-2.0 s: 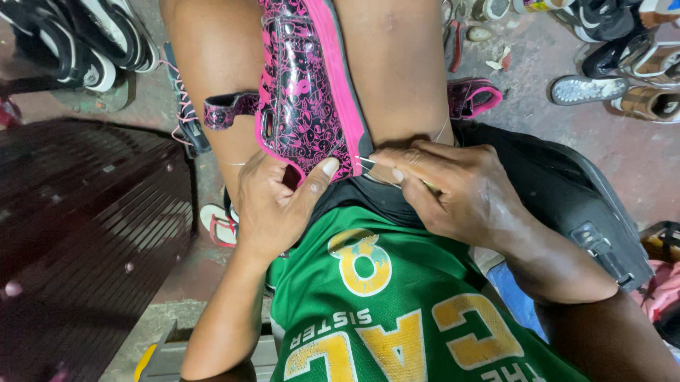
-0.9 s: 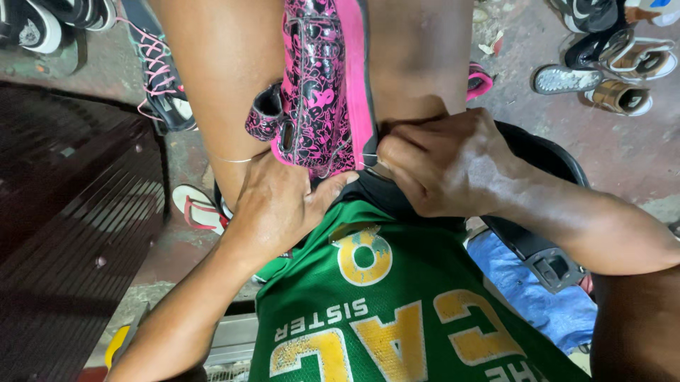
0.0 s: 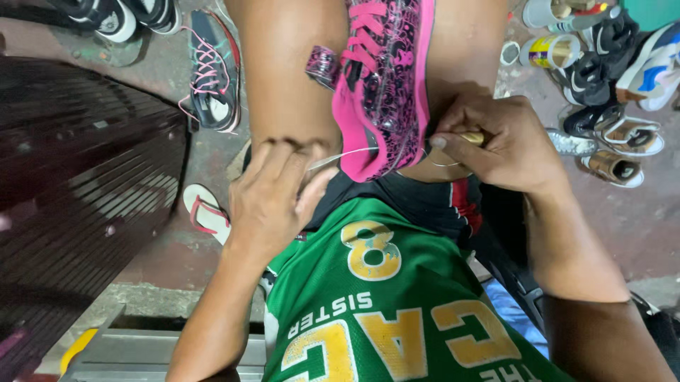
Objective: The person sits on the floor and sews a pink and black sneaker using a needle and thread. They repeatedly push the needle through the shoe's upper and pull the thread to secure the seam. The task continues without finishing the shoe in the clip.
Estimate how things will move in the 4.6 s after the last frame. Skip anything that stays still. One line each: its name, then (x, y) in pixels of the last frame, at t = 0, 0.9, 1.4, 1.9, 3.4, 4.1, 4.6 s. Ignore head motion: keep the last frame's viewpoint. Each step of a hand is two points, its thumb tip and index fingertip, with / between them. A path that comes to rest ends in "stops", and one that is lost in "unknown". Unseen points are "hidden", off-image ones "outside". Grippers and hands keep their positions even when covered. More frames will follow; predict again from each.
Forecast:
pink and black sneaker: (385, 80) (377, 66) (376, 93) (378, 96) (405, 45) (393, 49) (389, 49)
wooden-handled sewing awl: (463, 138) (425, 150) (422, 153) (421, 152) hidden (437, 174) hidden
white thread: (340, 155) (380, 156) (383, 158) (383, 158) (429, 157) (409, 160) (448, 124)
left hand: (327, 178)/(314, 152) (351, 155)/(335, 160) (350, 158)/(336, 166) (355, 157)/(351, 158) (424, 153)/(430, 142) (432, 193)/(449, 103) (450, 205)/(438, 90)
right hand: (438, 143)/(447, 136) (424, 158)/(430, 149) (419, 159)/(435, 149) (420, 155)/(435, 149) (432, 193)/(455, 164) (418, 178)/(422, 160) outside

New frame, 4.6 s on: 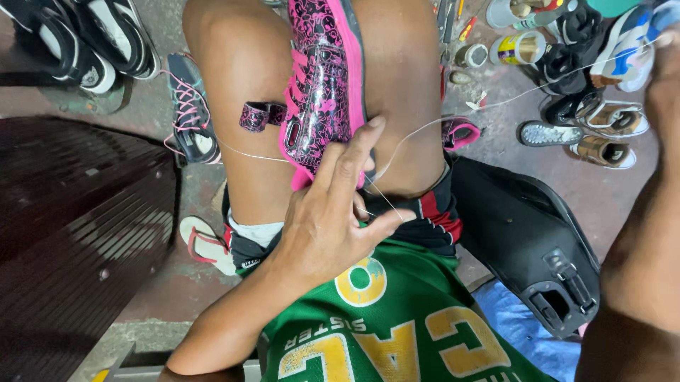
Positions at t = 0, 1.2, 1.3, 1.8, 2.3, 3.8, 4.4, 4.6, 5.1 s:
pink and black sneaker: (324, 85) (331, 106) (331, 104) (328, 107) (330, 105) (331, 107) (332, 106) (327, 107) (323, 107)
wooden-handled sewing awl: hidden (397, 177) (408, 181) (409, 178) (412, 154) (400, 178) (380, 165) (379, 161) (365, 166)
white thread: (409, 138) (347, 172) (354, 170) (380, 176) (372, 172) (360, 180) stops
left hand: (409, 220)/(374, 117) (265, 189)/(268, 179) (315, 186)/(313, 177) (310, 178)/(280, 199) (318, 186)/(315, 174) (343, 185)/(321, 181) (358, 195)/(329, 171) (352, 191)/(326, 176) (343, 190)/(327, 169)
right hand: (646, 42)/(636, 23) (362, 201)/(379, 138) (380, 210)/(392, 131) (391, 187)/(403, 178) (394, 151)/(402, 169) (409, 179)/(389, 162) (402, 178)/(388, 162) (390, 166)/(382, 157) (378, 166)/(379, 163)

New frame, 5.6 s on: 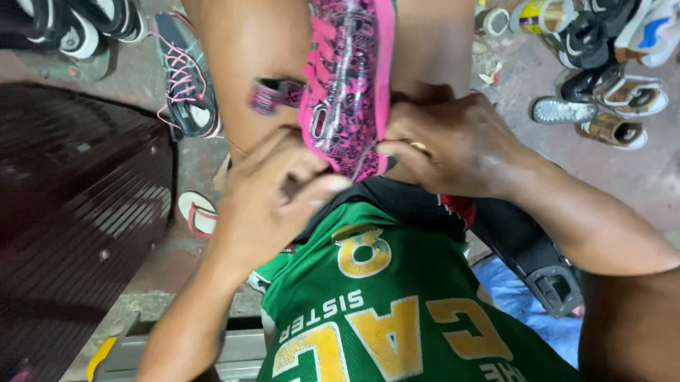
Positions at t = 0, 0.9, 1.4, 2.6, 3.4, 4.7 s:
pink and black sneaker: (348, 83) (342, 66) (338, 74) (347, 68) (345, 46) (339, 59)
wooden-handled sewing awl: (414, 146) (408, 139) (394, 147) (425, 148) (419, 164) (403, 149)
white thread: (363, 159) (250, 139) (237, 144) (398, 140) (365, 160) (277, 155)
left hand: (338, 183)/(318, 166) (296, 155)/(308, 137) (324, 168)/(313, 170) (394, 162)/(394, 147) (414, 189)/(395, 104) (243, 166)/(217, 205)
right hand: (387, 153)/(393, 137) (386, 151)/(395, 139) (392, 160)/(398, 144) (422, 157)/(466, 141) (405, 175)/(409, 159) (353, 170)/(379, 108)

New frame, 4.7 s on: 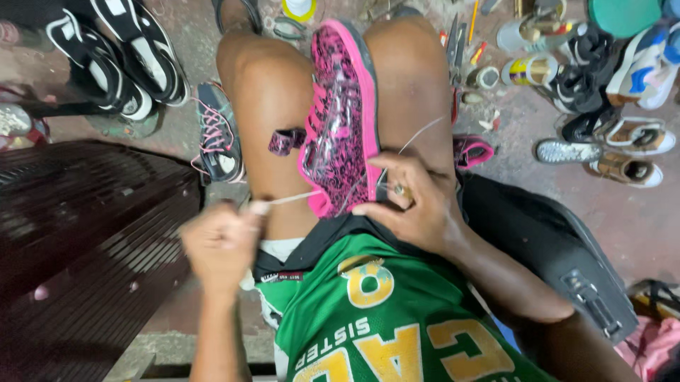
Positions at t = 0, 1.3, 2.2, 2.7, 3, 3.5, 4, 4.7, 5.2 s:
pink and black sneaker: (342, 119) (347, 132) (350, 134) (347, 131) (347, 130) (347, 130) (338, 130) (366, 134) (353, 127)
wooden-handled sewing awl: (398, 190) (446, 162) (485, 165) (425, 197) (422, 192) (389, 180) (411, 172) (442, 161) (428, 170)
white thread: (292, 197) (436, 130) (419, 167) (446, 157) (446, 157) (446, 157) (446, 157) (337, 209) (372, 191)
left hand: (263, 206)/(238, 240) (331, 204)/(334, 177) (355, 218)/(338, 196) (365, 199)/(349, 179) (363, 199)/(346, 177) (369, 202)/(348, 168) (358, 204)/(341, 188) (323, 226)/(311, 218) (276, 197)/(284, 207)
right hand: (356, 209)/(376, 157) (432, 164)/(434, 176) (512, 142)/(479, 155) (418, 194)/(401, 180) (418, 192)/(400, 178) (407, 187)/(399, 178) (387, 182)/(390, 179) (417, 170)/(416, 163) (399, 178)/(405, 171)

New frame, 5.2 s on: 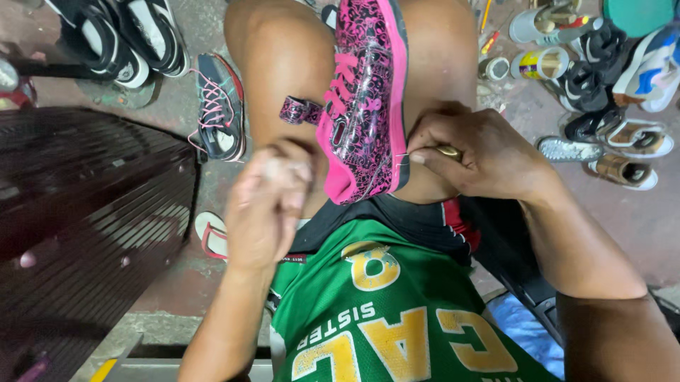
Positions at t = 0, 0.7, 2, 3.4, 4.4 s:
pink and black sneaker: (367, 101) (370, 94) (360, 126) (373, 80) (361, 84)
wooden-handled sewing awl: (442, 151) (422, 153) (399, 166) (446, 170) hidden
white thread: (382, 170) (284, 153) (366, 182) (396, 165) (396, 167)
left hand: (283, 169)/(290, 181) (343, 172)/(338, 172) (335, 184)/(334, 186) (381, 173)/(381, 170) (431, 214)/(386, 121)
right hand: (411, 157)/(418, 150) (423, 163)/(427, 151) (409, 176)/(403, 167) (416, 189)/(421, 146) (446, 142)/(443, 134)

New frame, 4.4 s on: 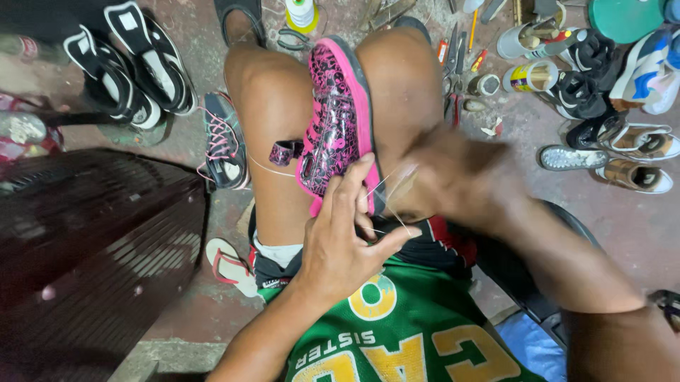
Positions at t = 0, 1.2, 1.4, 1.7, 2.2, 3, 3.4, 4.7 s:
pink and black sneaker: (338, 122) (338, 134) (335, 137) (336, 133) (337, 137) (342, 137) (338, 133) (337, 144)
wooden-handled sewing awl: hidden (398, 196) (398, 190) (399, 191) (397, 195) (440, 174) (397, 167) (410, 178)
white thread: (382, 191) (277, 173) (251, 166) (286, 201) (283, 203) (392, 183) (420, 140) (283, 199)
left hand: (413, 235)/(363, 153) (229, 206)/(216, 234) (298, 215)/(284, 193) (256, 204)/(238, 234) (244, 192)/(233, 196) (321, 208)/(312, 206) (325, 211)/(323, 180) (281, 194)/(254, 182)
right hand: (423, 167)/(419, 160) (355, 214)/(371, 167) (359, 211)/(375, 162) (355, 211)/(371, 162) (357, 217)/(368, 162) (413, 180)/(420, 186) (377, 168)/(389, 184) (372, 191)/(393, 166)

